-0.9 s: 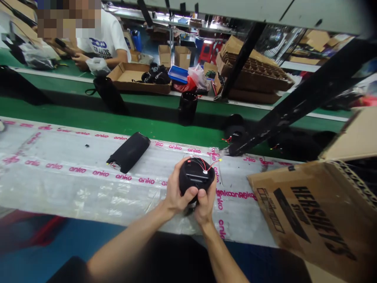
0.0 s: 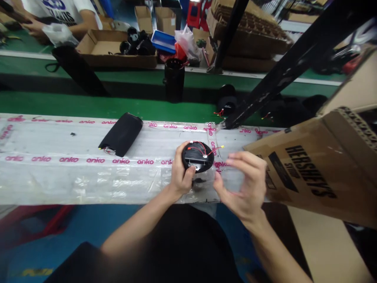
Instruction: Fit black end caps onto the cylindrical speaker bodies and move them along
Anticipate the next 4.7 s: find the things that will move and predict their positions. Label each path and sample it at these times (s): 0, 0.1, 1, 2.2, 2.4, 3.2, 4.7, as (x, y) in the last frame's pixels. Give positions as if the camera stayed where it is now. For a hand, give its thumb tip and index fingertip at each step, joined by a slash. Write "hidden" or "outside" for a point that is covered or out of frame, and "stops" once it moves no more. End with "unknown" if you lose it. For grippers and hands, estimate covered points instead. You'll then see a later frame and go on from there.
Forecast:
black cylindrical speaker body: (197, 158) (197, 158) (198, 156) (196, 159) (195, 162) (197, 162) (192, 166)
left hand: (195, 165)/(188, 142) (195, 166)/(188, 143) (196, 166)/(188, 173) (195, 171)/(190, 175) (193, 143)/(195, 142) (198, 145)/(191, 152) (201, 150)/(200, 154)
right hand: (213, 172)/(222, 155) (213, 175)/(208, 172) (209, 168)/(203, 172) (214, 170)/(204, 171) (225, 158)/(218, 153) (206, 148)/(214, 158) (209, 159)/(210, 165)

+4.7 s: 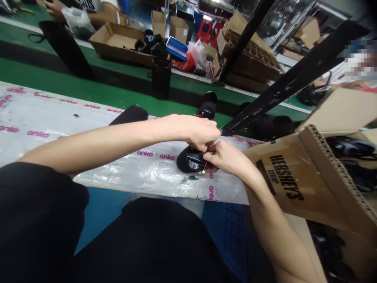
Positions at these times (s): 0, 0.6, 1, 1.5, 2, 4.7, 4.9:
black cylindrical speaker body: (191, 160) (193, 159) (196, 162) (196, 159) (196, 159) (188, 157) (188, 153)
black end cap with strap: hidden hidden hidden hidden hidden (231, 219) (216, 169)
left hand: (201, 147)/(199, 150) (192, 143)/(186, 152) (193, 148)/(185, 160) (194, 143)/(188, 150) (196, 146)/(194, 148) (192, 172)/(182, 146) (187, 163)/(180, 155)
right hand: (207, 156)/(207, 161) (207, 159)/(211, 169) (208, 150)/(206, 163) (204, 144)/(210, 154) (207, 147)/(206, 159) (232, 213)/(232, 205) (218, 180)/(216, 173)

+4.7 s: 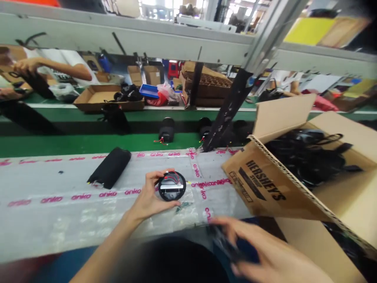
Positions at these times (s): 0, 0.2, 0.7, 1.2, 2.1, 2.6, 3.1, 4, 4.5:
black end cap with strap: (227, 244) (206, 189) (200, 179) (199, 180) (200, 174) (191, 187) (201, 180) (197, 179) (192, 177)
left hand: (179, 200)/(163, 177) (171, 193)/(162, 187) (173, 179)/(176, 173) (182, 177)/(182, 178) (179, 178)/(181, 178) (180, 176)/(177, 168) (178, 178)/(175, 178) (180, 176)/(179, 176) (182, 175)/(182, 177)
right hand: (227, 235)/(225, 226) (211, 200)/(207, 193) (205, 184)/(196, 171) (211, 180)/(191, 175) (210, 184)/(196, 159) (195, 200)/(188, 164) (207, 187)/(196, 163) (201, 185)/(197, 165) (194, 187)/(192, 160)

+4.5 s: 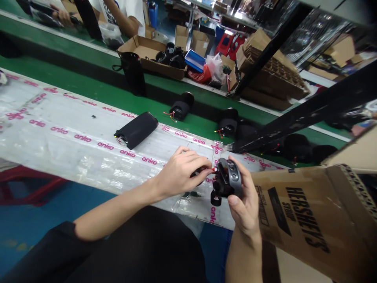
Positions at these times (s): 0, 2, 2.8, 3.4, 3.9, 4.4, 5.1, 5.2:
black cylindrical speaker body: (197, 173) (193, 178) (192, 172) (198, 169) (198, 174) (199, 176) (187, 177) (185, 167)
black end cap with strap: (228, 178) (217, 179) (196, 166) (203, 164) (203, 172) (203, 173) (192, 173) (190, 162)
left hand: (213, 170)/(210, 170) (205, 172)/(209, 176) (186, 156)/(199, 155) (188, 159)/(198, 157) (178, 163)/(185, 161) (184, 163)/(199, 159) (187, 153)/(198, 144) (177, 104)/(175, 89)
right hand: (229, 192)/(232, 158) (225, 194)/(222, 161) (199, 176)/(213, 152) (204, 175)/(208, 166) (205, 177)/(205, 170) (197, 187)/(207, 170) (178, 190)/(194, 164) (173, 181)/(182, 162)

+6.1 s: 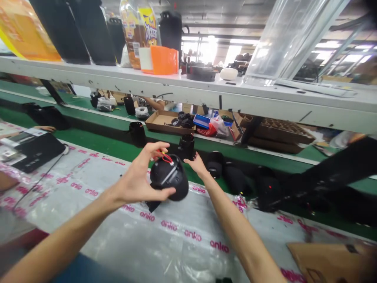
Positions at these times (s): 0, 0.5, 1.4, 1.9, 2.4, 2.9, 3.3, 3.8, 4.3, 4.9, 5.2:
black cylindrical speaker body: (202, 186) (195, 159) stops
black end cap with strap: (204, 177) (195, 150) stops
black cylindrical speaker body: (169, 178) (224, 235) (232, 252) (236, 252) (232, 250) (231, 247) (232, 252) (232, 249) stops
left hand: (173, 188)/(169, 146) (227, 253)/(219, 209) (238, 269)/(228, 226) (237, 267)/(229, 229) (230, 269)/(232, 263) (237, 269)/(233, 259) (241, 239)/(247, 238) (240, 239)/(236, 226) (228, 226)/(222, 234) (234, 236)/(226, 235) (234, 232)/(226, 238)

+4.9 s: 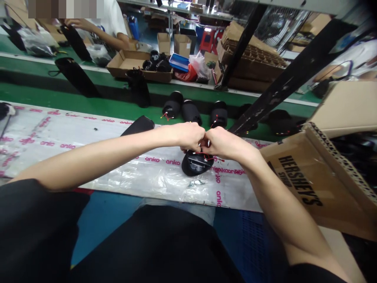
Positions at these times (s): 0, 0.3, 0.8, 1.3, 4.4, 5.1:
black cylindrical speaker body: (197, 163) (196, 162) (196, 162) (196, 164) (189, 158) (197, 157)
black end cap with strap: hidden hidden hidden hidden (259, 250) (218, 168)
left hand: (197, 150)/(191, 151) (197, 148)/(191, 152) (207, 148)/(201, 157) (201, 152)/(200, 155) (188, 170)/(182, 142) (206, 157)/(203, 154)
right hand: (201, 149)/(205, 152) (205, 147)/(203, 152) (207, 151)/(205, 162) (206, 159)/(215, 166) (267, 251)/(259, 250) (212, 173)/(216, 158)

